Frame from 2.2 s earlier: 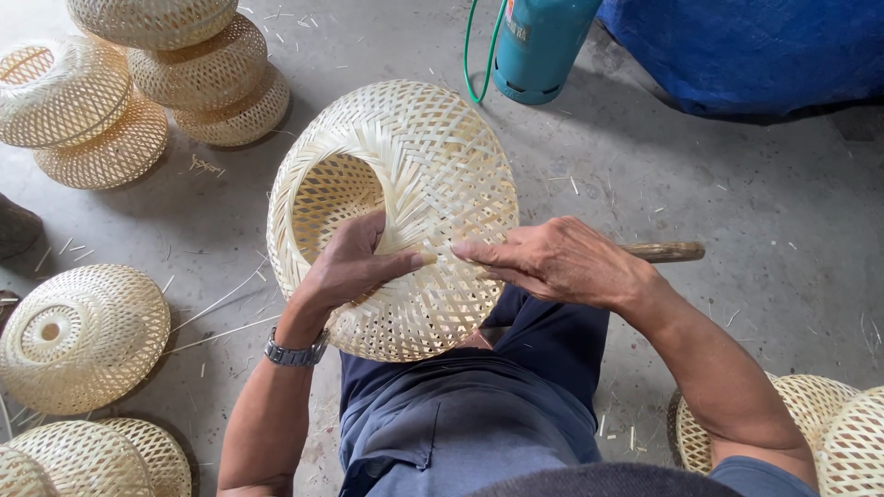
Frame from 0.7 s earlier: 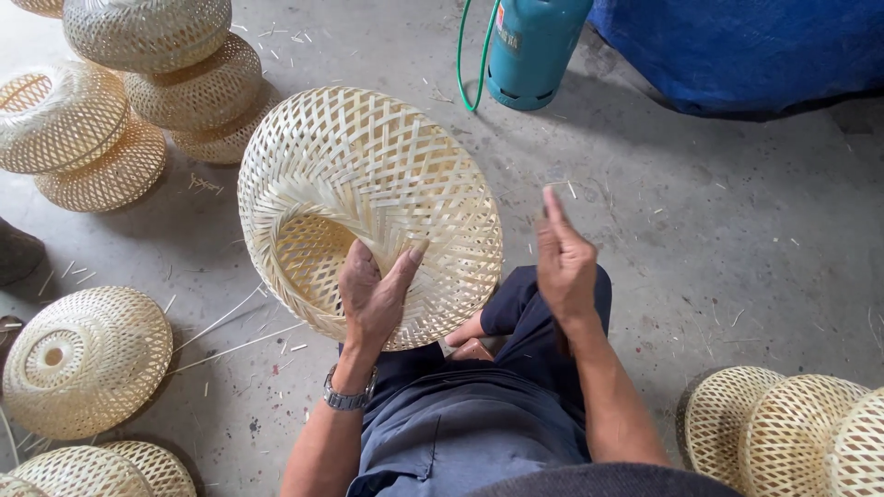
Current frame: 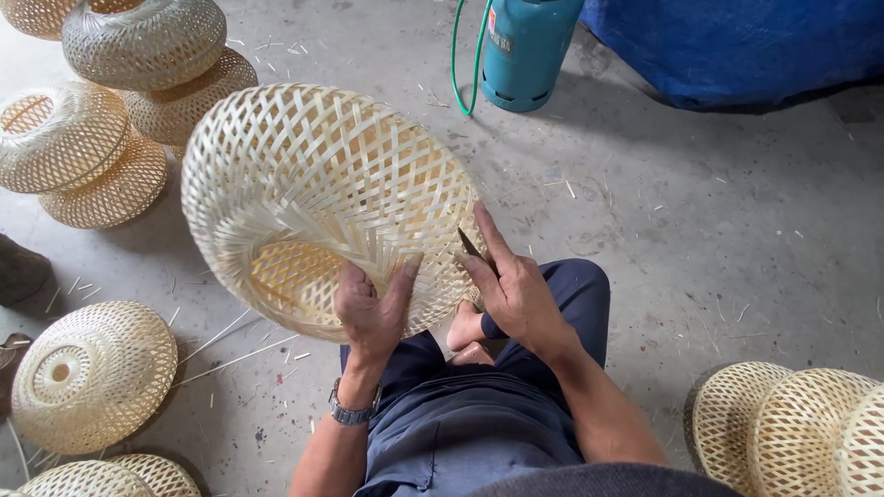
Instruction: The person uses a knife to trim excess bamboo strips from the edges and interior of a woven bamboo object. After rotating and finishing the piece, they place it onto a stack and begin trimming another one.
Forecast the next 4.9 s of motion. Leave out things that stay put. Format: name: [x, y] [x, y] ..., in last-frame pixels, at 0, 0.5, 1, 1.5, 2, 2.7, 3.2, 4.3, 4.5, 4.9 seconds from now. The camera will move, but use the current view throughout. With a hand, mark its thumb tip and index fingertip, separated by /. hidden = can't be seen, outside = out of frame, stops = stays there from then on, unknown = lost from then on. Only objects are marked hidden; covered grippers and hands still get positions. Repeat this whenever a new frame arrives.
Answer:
woven bamboo lampshade: [333, 211] [334, 209] [336, 212] [353, 218] [380, 197] [380, 198] [370, 196] [372, 214] stops
wooden-handled knife: [497, 273] [555, 274] [561, 270] [539, 286] [517, 294] [511, 262] [514, 265] [542, 270] [567, 265] [565, 270]
left hand: [410, 264]/[390, 249] [398, 256]/[380, 237] [393, 253]/[380, 234] [396, 252]/[385, 236] [369, 222]/[371, 208] [377, 220]/[367, 189] [370, 230]/[361, 198] [377, 239]/[373, 215] stops
right hand: [470, 259]/[484, 202] [475, 263]/[468, 203] [476, 262]/[455, 210] [471, 282]/[441, 241] [471, 254]/[484, 212] [465, 248]/[488, 204] [471, 253]/[491, 211] [480, 261]/[491, 211] [498, 248]/[507, 182] [478, 261]/[466, 197]

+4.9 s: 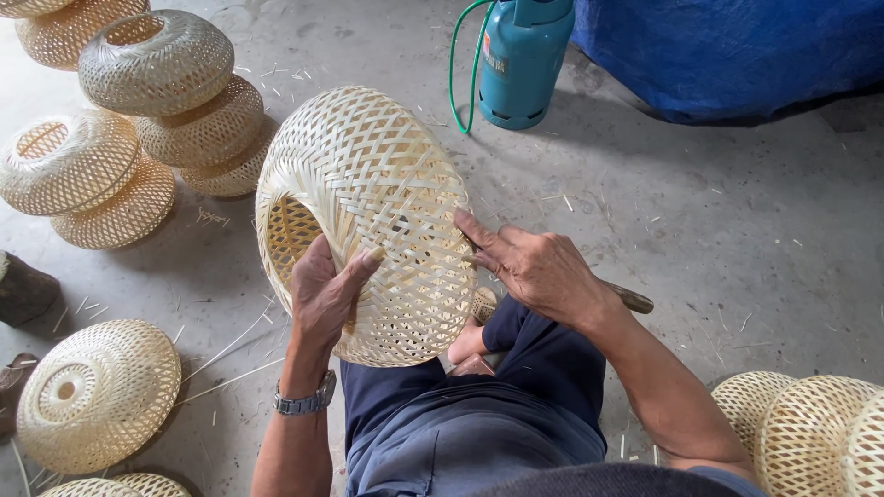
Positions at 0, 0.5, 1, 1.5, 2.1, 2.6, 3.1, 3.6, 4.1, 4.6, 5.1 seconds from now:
woven bamboo lampshade: [366, 225] [380, 232] [349, 214] [383, 241] [408, 262] [382, 219] [361, 207] [380, 216] [389, 227] [395, 240] [390, 247]
wooden-handled knife: [559, 273] [560, 252] [558, 276] [556, 274] [604, 278] [543, 299] [539, 304] [533, 328] [524, 286] [537, 273] [547, 275]
left hand: [374, 254]/[368, 227] [364, 259]/[366, 232] [378, 254]/[363, 238] [376, 255]/[376, 236] [381, 253]/[393, 242] [396, 250]/[389, 231] [398, 254]/[381, 239] [368, 246]/[364, 230] [368, 256]/[367, 229] [382, 259]/[386, 235] [384, 252]/[388, 236]
right hand: [475, 268]/[461, 205] [530, 215]/[526, 177] [476, 273]/[472, 208] [484, 282]/[457, 242] [533, 262]/[512, 236] [506, 263]/[511, 229] [474, 284]/[471, 230] [456, 321]/[460, 272] [470, 280]/[469, 226] [483, 280]/[466, 256] [495, 289]/[481, 261]

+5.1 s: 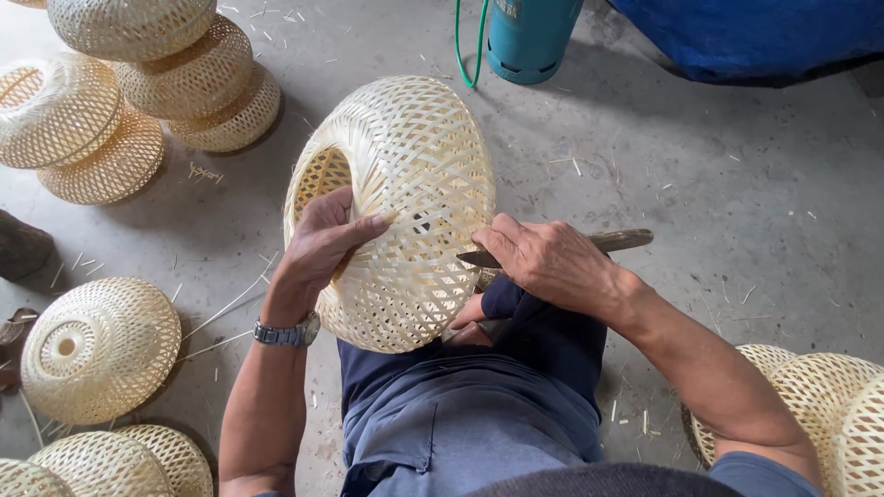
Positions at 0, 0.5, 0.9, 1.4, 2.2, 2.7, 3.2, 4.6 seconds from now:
woven bamboo lampshade: [389, 214] [391, 210] [366, 177] [355, 189] [317, 160] [291, 179] [370, 196] [377, 207]
wooden-handled knife: [555, 248] [554, 260] [524, 264] [524, 270] [503, 243] [508, 263] [582, 274] [514, 241]
left hand: [382, 219]/[387, 203] [392, 219]/[395, 202] [393, 211]/[384, 199] [385, 213]/[373, 199] [376, 224]/[352, 199] [388, 231]/[359, 220] [346, 222]/[339, 197] [338, 202]/[353, 186]
right hand: [498, 262]/[485, 232] [497, 261]/[495, 224] [493, 252]/[498, 194] [474, 239]/[469, 192] [472, 234]/[490, 164] [460, 216]/[459, 176] [558, 185]/[553, 170] [459, 227]/[478, 195]

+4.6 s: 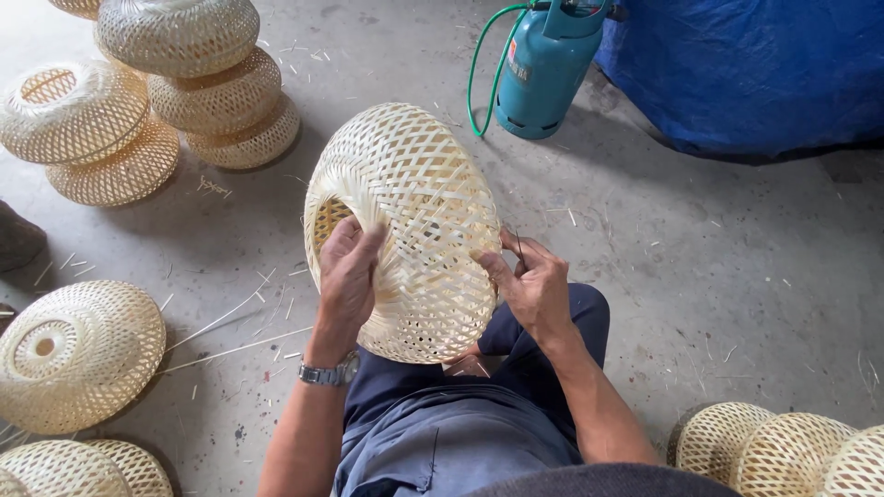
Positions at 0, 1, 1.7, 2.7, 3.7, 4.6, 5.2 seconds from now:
woven bamboo lampshade: [402, 232] [392, 222] [407, 216] [400, 183] [375, 201] [354, 194] [393, 230]
wooden-handled knife: [528, 276] [538, 278] [543, 274] [533, 302] [538, 284] [564, 277] [542, 283]
left hand: [366, 224]/[379, 211] [400, 250]/[392, 216] [397, 226]/[388, 208] [396, 227]/[389, 202] [408, 237]/[381, 197] [420, 254]/[391, 205] [431, 257]/[419, 218]
right hand: [479, 258]/[496, 231] [481, 285]/[491, 246] [499, 260]/[515, 237] [471, 268]/[498, 207] [508, 263]/[517, 219] [471, 260]/[454, 211] [461, 288]/[438, 247]

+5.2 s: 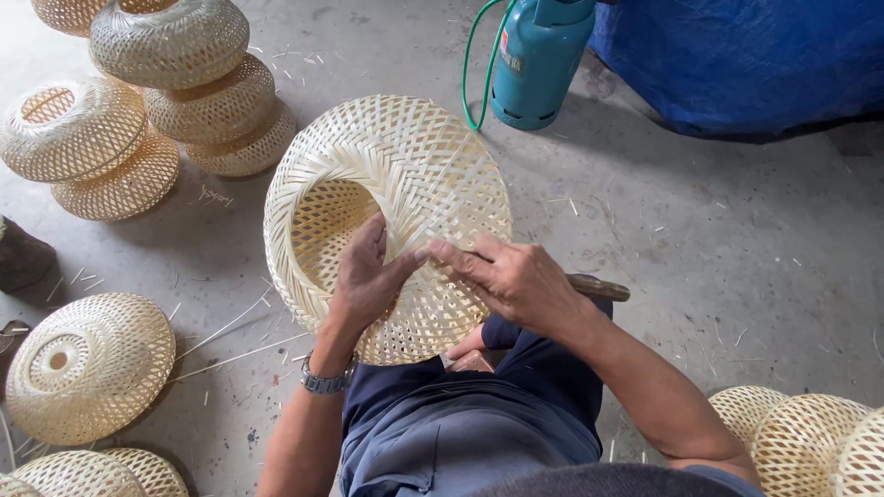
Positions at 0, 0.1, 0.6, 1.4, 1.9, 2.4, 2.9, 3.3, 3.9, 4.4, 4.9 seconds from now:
woven bamboo lampshade: [387, 228] [385, 229] [381, 214] [401, 231] [400, 244] [377, 235] [371, 228] [363, 227] [341, 218] [353, 227] [365, 230]
wooden-handled knife: [539, 275] [533, 277] [572, 278] [547, 265] [558, 253] [570, 249] [545, 282] [540, 279] [519, 280] [510, 278] [573, 258]
left hand: [426, 253]/[413, 214] [426, 251]/[410, 211] [427, 250]/[410, 203] [409, 251]/[404, 210] [390, 238]/[393, 228] [377, 239]/[378, 226] [396, 243]/[391, 225] [410, 260]/[392, 224] [424, 263]/[405, 226] [429, 265]/[413, 235] [430, 268]/[415, 229]
right hand: [458, 283]/[431, 243] [459, 280]/[435, 244] [483, 267]/[482, 199] [502, 232]/[499, 193] [525, 228]/[526, 191] [537, 220]/[546, 176] [458, 274]/[447, 213] [471, 274]/[433, 239] [430, 278]/[412, 219] [436, 260]/[412, 218] [508, 218]/[507, 163]

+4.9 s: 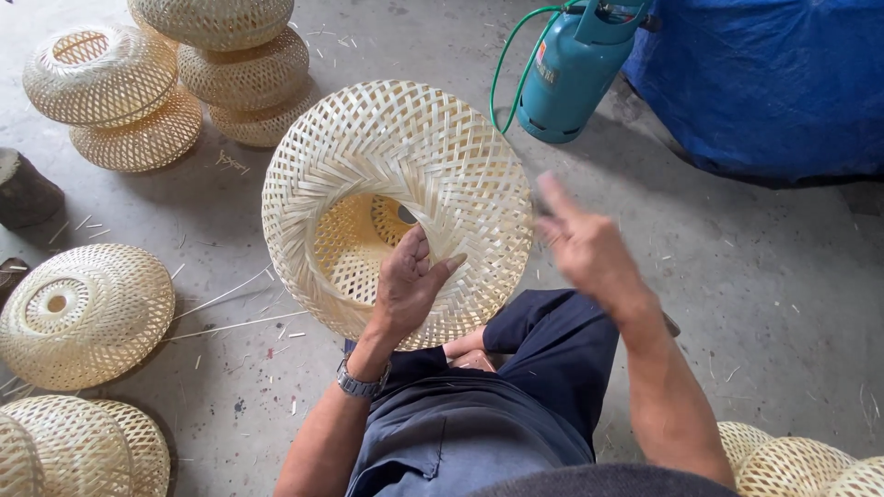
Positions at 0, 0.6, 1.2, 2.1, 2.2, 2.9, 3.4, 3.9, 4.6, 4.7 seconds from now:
woven bamboo lampshade: [396, 214] [395, 201] [399, 214] [407, 223] [407, 222] [406, 221] [413, 224] [392, 210] [400, 222] [392, 213]
wooden-handled knife: [605, 271] [560, 276] [608, 215] [550, 292] [549, 290] [562, 276] [557, 279] [582, 292] [579, 263] [562, 278]
left hand: [455, 261]/[446, 220] [453, 274]/[438, 221] [445, 279]/[429, 223] [405, 238]/[401, 223] [409, 240]/[407, 221] [420, 238]/[421, 215] [422, 240]/[426, 216] [415, 230]/[409, 223] [406, 231]/[400, 225] [403, 231]/[397, 231]
right hand: [544, 222]/[553, 167] [463, 288]/[435, 228] [574, 181]/[580, 149] [494, 285]/[518, 233] [503, 271]/[524, 231] [496, 284]/[503, 246] [497, 292]/[503, 250] [511, 271]/[517, 212] [547, 223]/[550, 182] [523, 249]/[524, 203]

